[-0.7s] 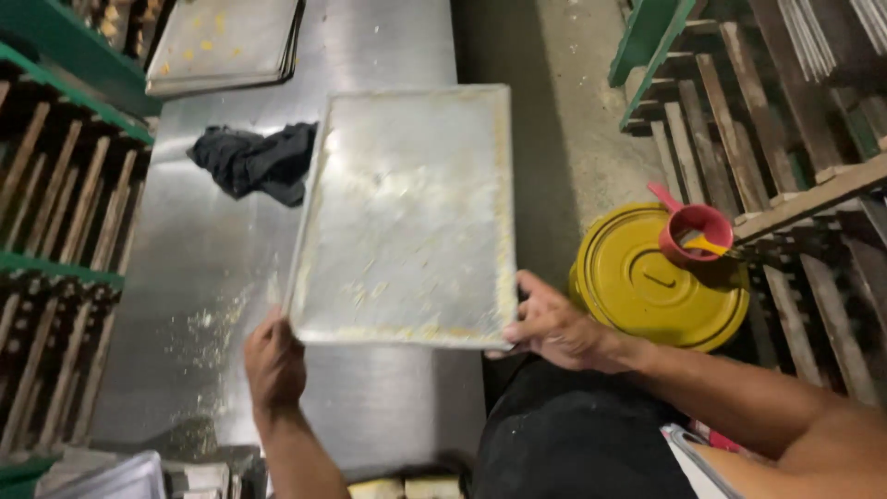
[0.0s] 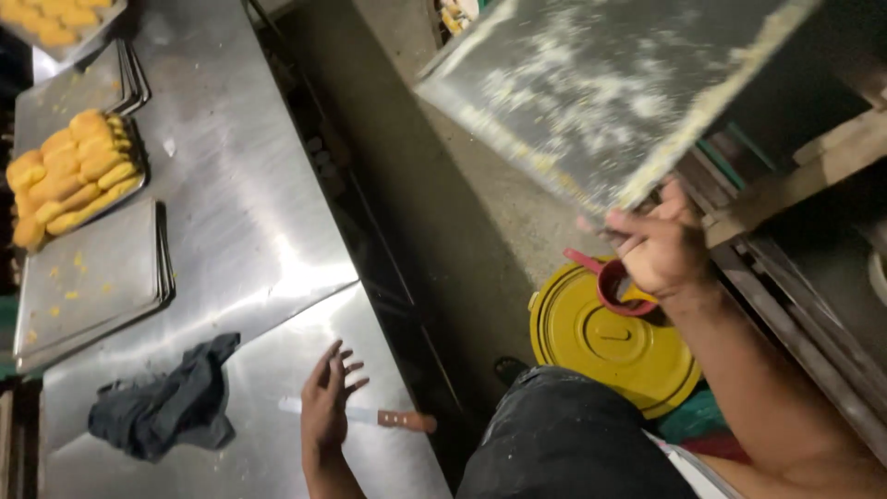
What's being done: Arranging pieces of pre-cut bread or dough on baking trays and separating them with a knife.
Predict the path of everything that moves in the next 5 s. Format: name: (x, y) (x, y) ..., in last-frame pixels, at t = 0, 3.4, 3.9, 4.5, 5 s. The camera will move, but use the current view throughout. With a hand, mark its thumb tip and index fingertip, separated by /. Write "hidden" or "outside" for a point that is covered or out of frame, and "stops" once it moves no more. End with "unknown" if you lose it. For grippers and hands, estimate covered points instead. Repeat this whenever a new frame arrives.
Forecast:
tray with uncut floured bread slab: hidden (392, 131) (392, 131) (454, 216) (485, 224)
left hand: (334, 358)/(338, 341) (396, 426)/(386, 397) outside outside (383, 381)/(402, 366)
right hand: (610, 217)/(623, 158) (762, 309)/(781, 288) (473, 363)/(468, 342) (504, 259)/(501, 252) (535, 288)/(533, 279)

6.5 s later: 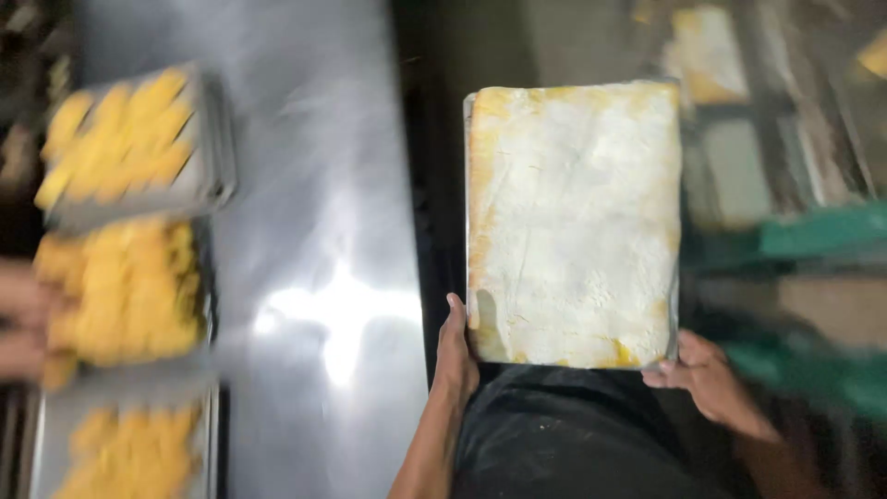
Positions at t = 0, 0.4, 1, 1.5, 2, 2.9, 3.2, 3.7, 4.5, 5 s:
tray with uncut floured bread slab: (572, 226) (574, 245) (480, 373) outside outside outside outside outside stops
left hand: (451, 297)/(486, 296) (431, 345)/(476, 332) outside outside outside outside outside outside outside outside
right hand: (658, 363)/(650, 340) (687, 385)/(669, 350) (677, 383)/(651, 368) (636, 449)/(608, 443) (593, 474)/(579, 476) outside outside outside outside outside

